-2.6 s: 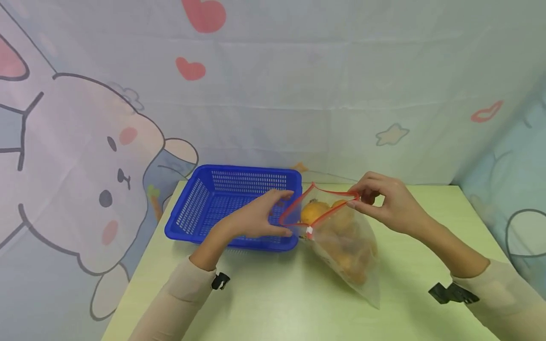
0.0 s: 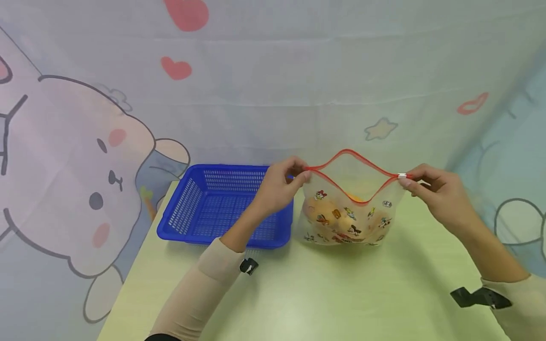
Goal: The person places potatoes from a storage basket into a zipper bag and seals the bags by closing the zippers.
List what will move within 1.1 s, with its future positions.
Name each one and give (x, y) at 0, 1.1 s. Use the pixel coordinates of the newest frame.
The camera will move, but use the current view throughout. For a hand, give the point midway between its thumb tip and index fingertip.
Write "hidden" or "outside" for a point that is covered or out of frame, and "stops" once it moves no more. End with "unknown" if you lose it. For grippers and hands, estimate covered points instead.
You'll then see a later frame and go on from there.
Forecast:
left hand: (305, 172) (365, 172)
right hand: (392, 183) (371, 179)

